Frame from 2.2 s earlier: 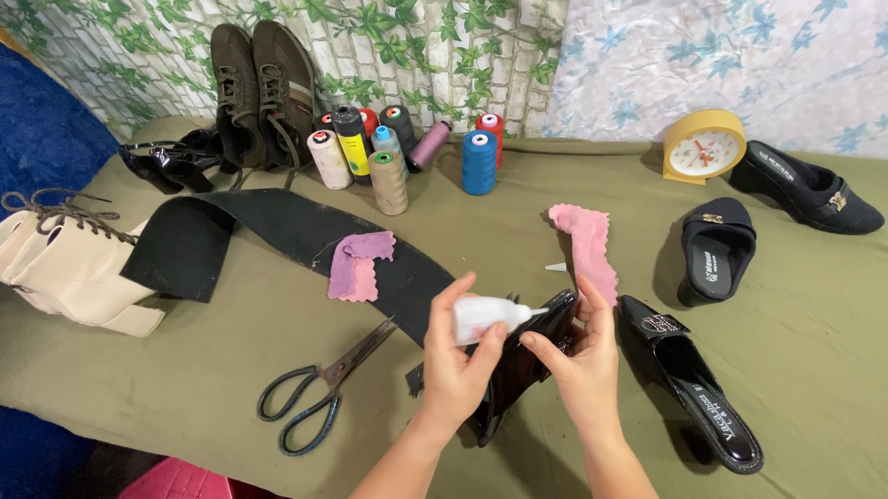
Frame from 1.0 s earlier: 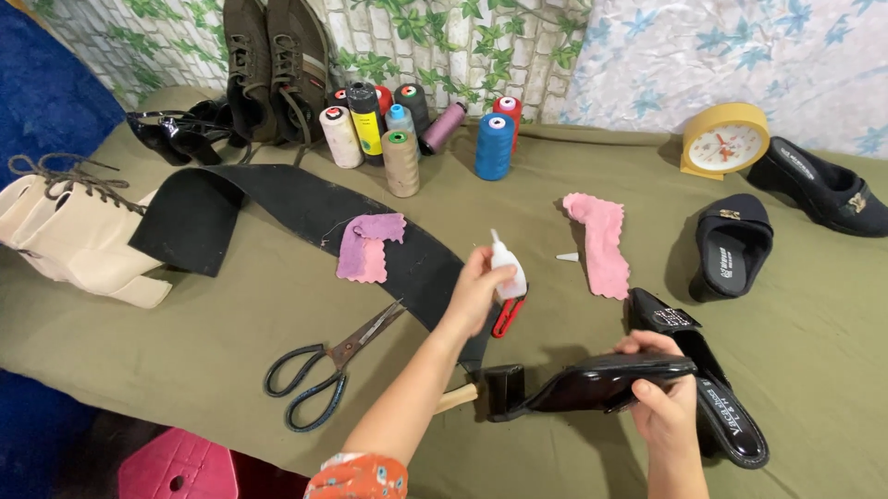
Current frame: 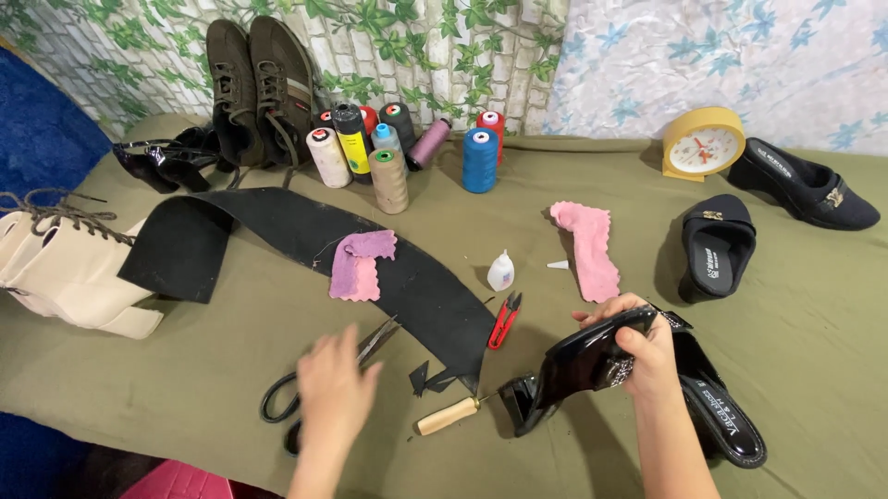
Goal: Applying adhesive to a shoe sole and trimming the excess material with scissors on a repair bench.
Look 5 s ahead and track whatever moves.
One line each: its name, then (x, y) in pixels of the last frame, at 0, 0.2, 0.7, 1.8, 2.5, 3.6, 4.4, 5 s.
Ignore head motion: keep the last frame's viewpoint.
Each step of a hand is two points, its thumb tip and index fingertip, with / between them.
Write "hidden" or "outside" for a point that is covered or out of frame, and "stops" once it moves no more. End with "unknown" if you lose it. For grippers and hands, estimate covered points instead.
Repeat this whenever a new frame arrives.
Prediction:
glossy black block-heel mule: (576, 366) (569, 364) (574, 345) (582, 339) (581, 343) (584, 344) (579, 353) (575, 357)
large dark-handled scissors: (355, 358) (342, 369) (335, 386) (573, 306) (571, 309) (573, 314) stops
left hand: (377, 367)/(352, 328) (340, 403)/(336, 373) (306, 434)/(302, 382) (485, 388)/(511, 310) (478, 384)/(503, 310) (477, 389)/(500, 314) (468, 394)/(501, 324) (469, 402)/(501, 322)
right hand: (619, 333)/(607, 318) (606, 329)/(595, 315) (606, 305)/(594, 296) (608, 313)/(601, 293) (606, 320)/(602, 302) (608, 320)/(602, 303) (600, 330)/(591, 313) (581, 339)/(585, 320)

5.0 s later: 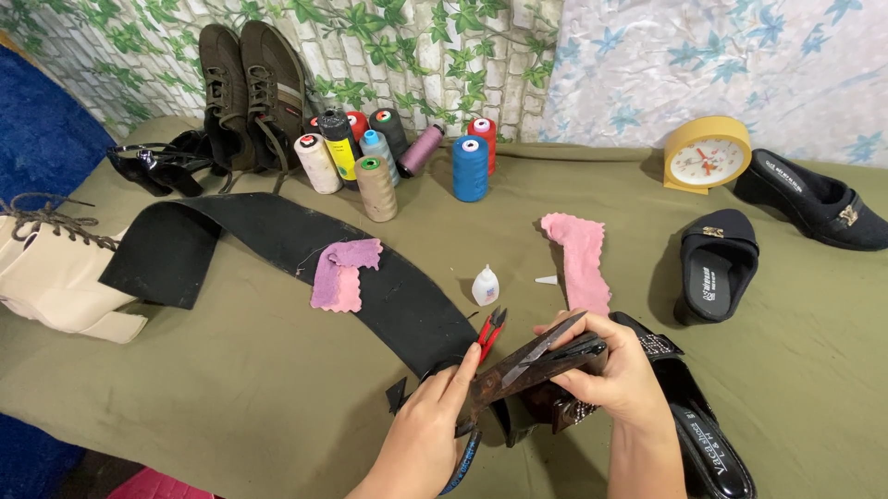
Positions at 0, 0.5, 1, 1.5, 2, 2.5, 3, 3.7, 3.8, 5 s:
glossy black block-heel mule: (544, 392) (543, 394) (543, 397) (544, 399) (541, 399) (541, 406) (542, 408) (540, 392) (538, 393) (551, 440)
large dark-handled scissors: (484, 387) (485, 387) (490, 389) (487, 387) (485, 389) (492, 384) (494, 385) (470, 396) (445, 373) (461, 409)
left hand: (436, 432)/(472, 348) (435, 426)/(474, 352) (445, 430)/(475, 351) (438, 427)/(471, 348) (439, 436)/(476, 352) (444, 427)/(476, 348) (447, 431)/(475, 349) (471, 402)/(480, 351) (450, 365)/(468, 364) (494, 422)/(503, 426)
right hand: (550, 373)/(557, 352) (551, 368)/(556, 351) (542, 373)/(541, 358) (538, 375)/(553, 363) (534, 369)/(541, 355) (531, 376)/(537, 367) (529, 378)/(540, 371) (538, 374)/(539, 355) (565, 365)/(556, 346) (602, 374)/(563, 333)

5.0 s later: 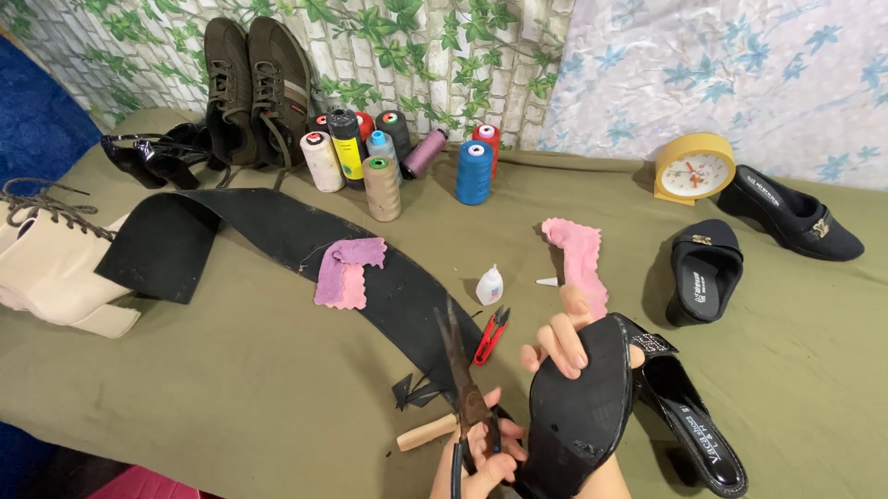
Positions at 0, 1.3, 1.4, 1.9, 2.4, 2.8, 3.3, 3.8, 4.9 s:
glossy black block-heel mule: (576, 423) (571, 413) (576, 430) (607, 399) (634, 365) (639, 320) (656, 309) (659, 309) (692, 320)
large dark-handled scissors: (470, 402) (446, 352) (444, 337) (497, 328) (493, 347) (463, 349) (516, 371) (508, 363) (509, 363)
left hand: (502, 415)/(512, 419) (487, 372)/(465, 326) (489, 366)/(479, 325) (550, 361)/(519, 315) (561, 372)/(521, 324) (487, 395)/(475, 319) (471, 420)/(494, 337) (452, 407)/(487, 331) (440, 387)/(491, 328)
right hand: (624, 361)/(587, 323) (555, 420)/(544, 337) (557, 441)/(536, 346) (611, 410)/(604, 328) (682, 397)/(609, 354) (678, 315)/(631, 283) (692, 310)/(649, 275) (692, 315)/(656, 280) (722, 337)/(679, 280)

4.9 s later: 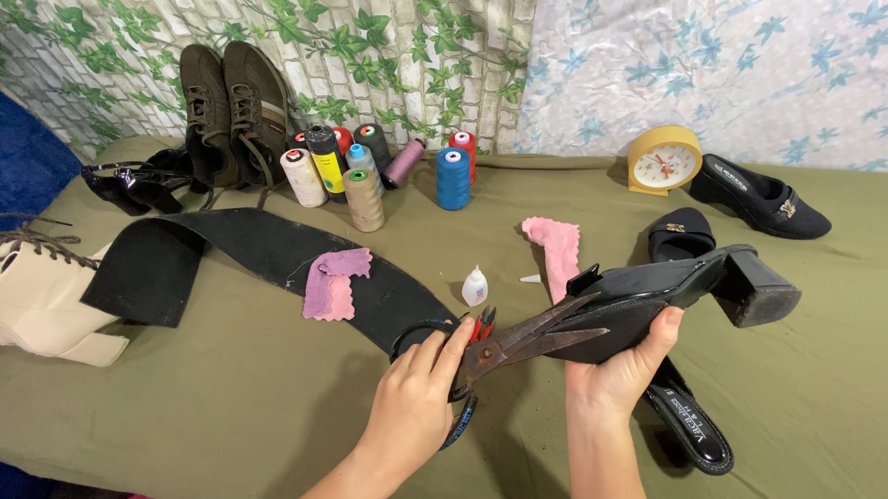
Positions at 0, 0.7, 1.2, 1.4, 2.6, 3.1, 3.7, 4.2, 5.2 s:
glossy black block-heel mule: (649, 298) (652, 297) (661, 301) (661, 301) (665, 305) (669, 304) (665, 307) stops
left hand: (422, 384)/(465, 322) (432, 382)/(464, 312) (422, 372)/(465, 314) (423, 371)/(465, 315) (426, 373)/(469, 315) (430, 362)/(470, 311) (426, 375)/(470, 313) (431, 374)/(472, 312) (439, 373)/(474, 311)
right hand: (674, 310)/(637, 263) (670, 314)/(633, 269) (673, 324)/(631, 265) (674, 323)/(636, 267) (670, 331)/(625, 267) (665, 333)/(624, 273) (666, 333)/(621, 268) (653, 338)/(607, 268) (652, 336)/(610, 278)

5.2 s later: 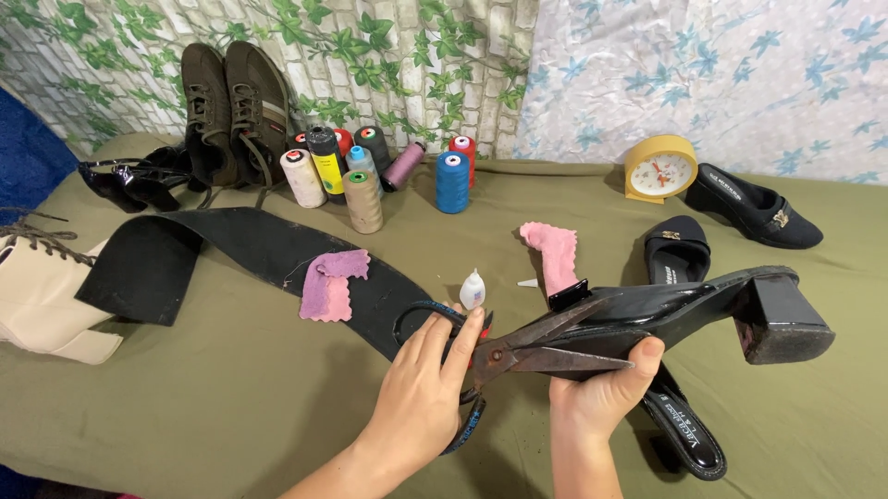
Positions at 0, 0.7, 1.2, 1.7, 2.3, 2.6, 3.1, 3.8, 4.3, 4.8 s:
right hand: (653, 340)/(611, 283) (653, 344)/(622, 281) (650, 345)/(613, 303) (659, 344)/(620, 295) (651, 345)/(614, 303) (653, 350)/(609, 295) (652, 346)/(627, 293) (663, 333)/(623, 294) (655, 346)/(620, 306) (650, 356)/(618, 322)

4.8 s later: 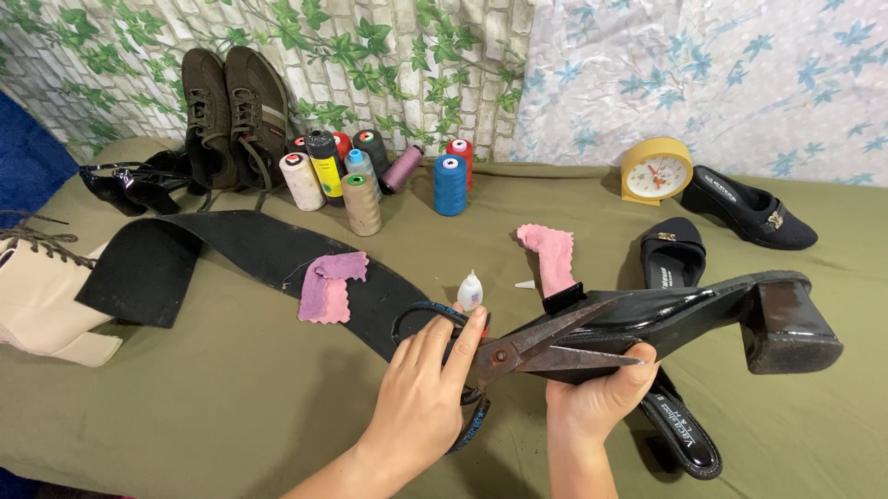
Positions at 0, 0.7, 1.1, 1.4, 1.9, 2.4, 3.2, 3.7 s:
glossy black block-heel mule: (665, 319) (671, 325) (657, 308) (651, 309) (611, 305) (593, 314) (599, 331) (598, 338)
large dark-handled scissors: (499, 356) (499, 351) (441, 351) (344, 361) (274, 394) (270, 398) (278, 398) (278, 398)
left hand: (434, 369)/(477, 313) (431, 374)/(482, 316) (404, 403)/(449, 320) (339, 402)/(329, 332) (273, 435)/(240, 386) (273, 437)/(242, 380) (522, 306)/(487, 258) (601, 389)/(548, 280)
right hand: (641, 354)/(610, 321) (648, 353)/(645, 294) (673, 318)/(648, 284) (674, 322)/(653, 290) (627, 319)/(604, 283) (603, 319)/(594, 294) (602, 342)/(580, 301) (584, 354)/(564, 339)

